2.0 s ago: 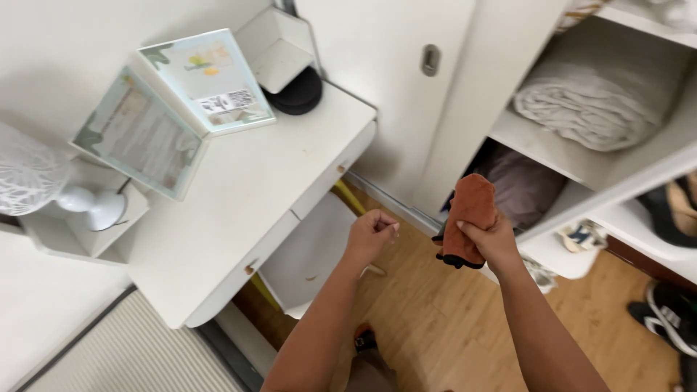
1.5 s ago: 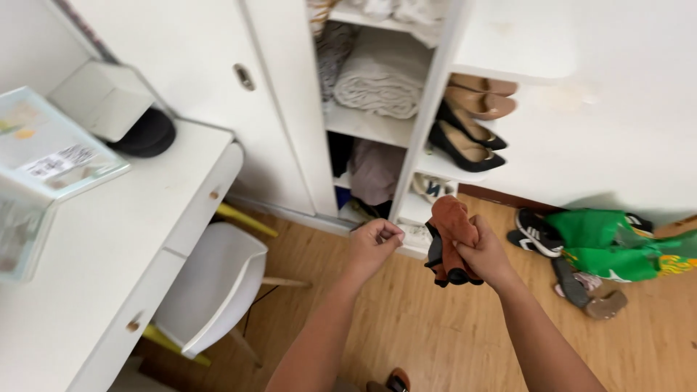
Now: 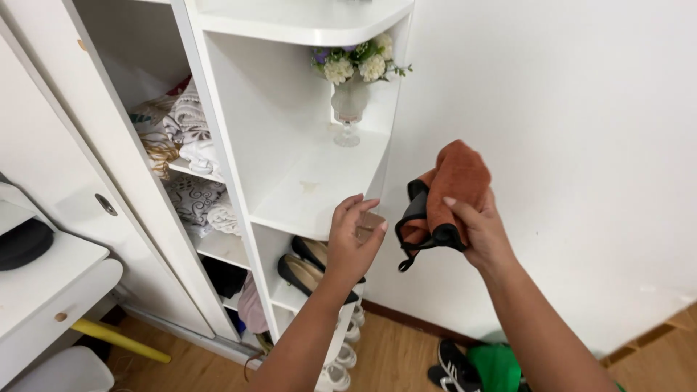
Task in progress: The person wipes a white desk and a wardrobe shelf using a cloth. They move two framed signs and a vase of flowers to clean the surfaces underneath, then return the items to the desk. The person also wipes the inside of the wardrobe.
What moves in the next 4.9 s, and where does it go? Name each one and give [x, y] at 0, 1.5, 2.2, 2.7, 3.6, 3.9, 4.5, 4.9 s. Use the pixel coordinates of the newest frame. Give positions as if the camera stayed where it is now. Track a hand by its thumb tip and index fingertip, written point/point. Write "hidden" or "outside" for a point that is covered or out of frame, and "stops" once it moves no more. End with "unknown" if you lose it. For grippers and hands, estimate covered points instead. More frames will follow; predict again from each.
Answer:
orange cloth with black trim: [449, 198] [372, 116] [375, 127] [388, 134] [384, 212] [356, 265] [231, 383] [173, 358]
glass vase with purple and white flowers: [351, 87] [349, 77] [355, 74] [363, 70] [343, 139] [292, 191] [138, 373] [68, 346]
left hand: [384, 225]/[378, 202] [366, 100]/[316, 92] [378, 94]/[332, 90] [392, 99]/[346, 90] [383, 182]/[324, 164] [337, 235]/[279, 221] [213, 362]/[171, 359] [140, 350]/[109, 345]
right hand: [449, 199]/[465, 172] [375, 99]/[367, 96] [371, 101]/[361, 98] [386, 106]/[375, 97] [378, 183]/[364, 159] [343, 232]/[324, 200] [224, 354]/[202, 355] [144, 305]/[115, 328]

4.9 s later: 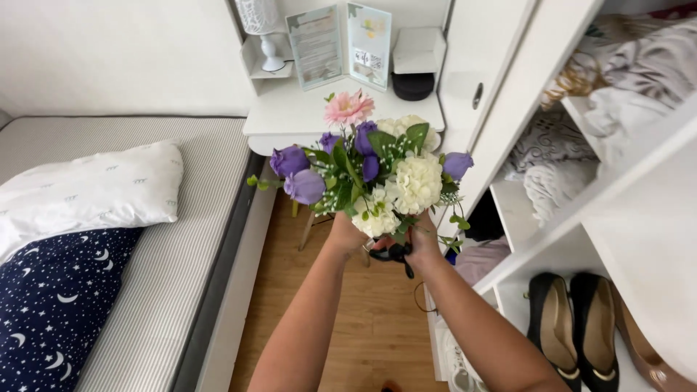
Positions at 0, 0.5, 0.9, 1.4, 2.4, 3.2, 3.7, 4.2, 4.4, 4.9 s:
orange cloth with black trim: [394, 246] [395, 167] [350, 174] [361, 140] [371, 126] [357, 127] [367, 111] [372, 121] [374, 107] [369, 112]
glass vase with purple and white flowers: [370, 183] [334, 122] [337, 112] [336, 91] [349, 91] [336, 86] [347, 89] [349, 76] [349, 72] [347, 70]
left hand: [387, 219]/[380, 198] [354, 154]/[344, 133] [350, 137]/[346, 123] [346, 105]/[340, 93] [353, 110]/[348, 102] [341, 101]/[338, 98] [339, 113]/[338, 112] [354, 100]/[343, 91] [359, 99]/[348, 93] [348, 93]/[338, 85]
right hand: [415, 200]/[391, 194] [407, 151]/[396, 150] [358, 148]/[359, 146] [364, 118]/[361, 121] [373, 106]/[372, 105] [361, 115]/[361, 111] [366, 90]/[365, 93] [378, 107]/[379, 105] [373, 87]/[370, 88] [376, 99]/[376, 95]

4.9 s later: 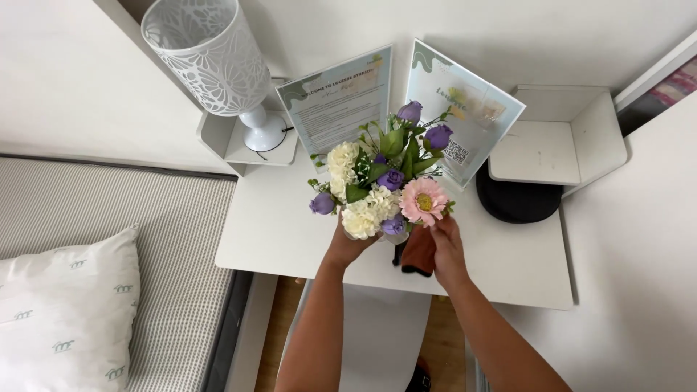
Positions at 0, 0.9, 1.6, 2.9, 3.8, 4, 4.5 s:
orange cloth with black trim: [417, 250] [400, 248] [398, 231] [451, 292] outside outside outside
glass vase with purple and white flowers: [387, 185] [399, 185] [392, 165] [385, 178] stops
left hand: [383, 231]/[367, 203] [390, 226]/[382, 197] [389, 210]/[377, 188] [416, 318]/[386, 273] outside outside outside
right hand: [434, 228]/[435, 213] [417, 226]/[413, 223] [413, 207]/[408, 198] [464, 285]/[458, 271] outside outside outside

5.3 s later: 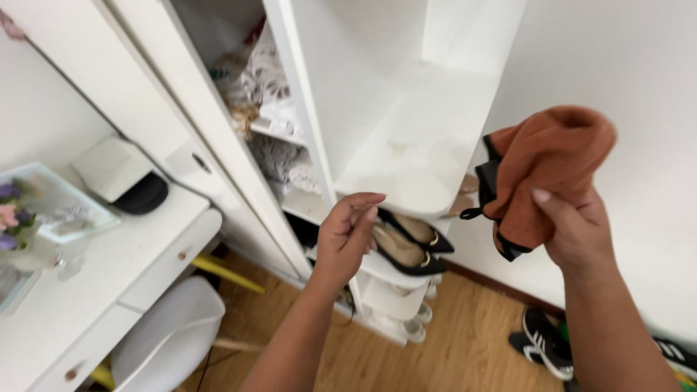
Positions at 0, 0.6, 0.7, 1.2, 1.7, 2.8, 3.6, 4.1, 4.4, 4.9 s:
orange cloth with black trim: [541, 174] outside outside outside outside outside outside outside outside outside
left hand: [376, 212]/[382, 196] [570, 54]/[605, 4] [607, 29]/outside outside outside outside outside outside outside outside
right hand: [541, 191]/[545, 156] outside outside outside outside outside outside outside outside outside

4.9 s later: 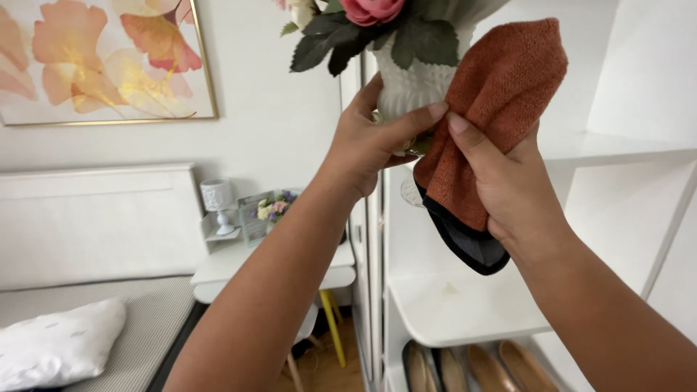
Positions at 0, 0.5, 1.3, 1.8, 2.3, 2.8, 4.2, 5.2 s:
orange cloth with black trim: [488, 136] [322, 260] [307, 329] [260, 310] [285, 274] [307, 251] [326, 252] [355, 213]
glass vase with pink mixed flowers: [414, 60] [253, 180] [263, 292] [228, 280] [254, 253] [284, 226] [304, 211] [339, 195]
left hand: [433, 110]/[387, 75] [301, 221]/[289, 216] [278, 322]/[275, 313] [222, 304]/[235, 306] [235, 272]/[251, 278] [254, 255]/[266, 258] [313, 217]/[313, 215] [343, 213]/[333, 204]
right hand: [460, 116]/[485, 75] [294, 251]/[321, 211] [309, 301]/[296, 300] [263, 287]/[262, 282] [285, 257]/[291, 259] [307, 231]/[304, 233] [326, 238]/[328, 239] [351, 210]/[355, 209]

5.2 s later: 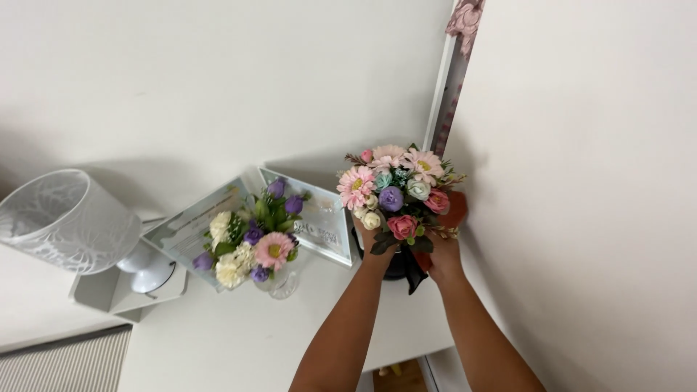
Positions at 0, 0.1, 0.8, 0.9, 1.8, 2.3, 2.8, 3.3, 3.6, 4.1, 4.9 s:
orange cloth with black trim: [433, 234] [429, 228] [426, 227] [426, 229] [426, 236] [427, 234] [429, 234] [423, 266] [426, 294] [429, 385] outside
glass vase with pink mixed flowers: [397, 201] [388, 191] [384, 170] [379, 173] [382, 170] [380, 157] [392, 162] stops
left hand: [400, 224]/[374, 201] [397, 218]/[370, 195] [383, 192]/[360, 184] [385, 193]/[360, 183] [390, 199]/[369, 182] [401, 200]/[371, 176] [406, 211]/[355, 186] [389, 300]/[355, 265] [365, 332]/[340, 293] outside/[357, 355] outside
right hand: [424, 226]/[428, 214] [420, 221]/[424, 210] [419, 223]/[428, 211] [419, 223]/[427, 211] [420, 232]/[432, 221] [421, 231]/[430, 219] [428, 229]/[436, 215] [421, 262]/[424, 251] [427, 288]/[435, 276] [430, 387]/[441, 355] outside

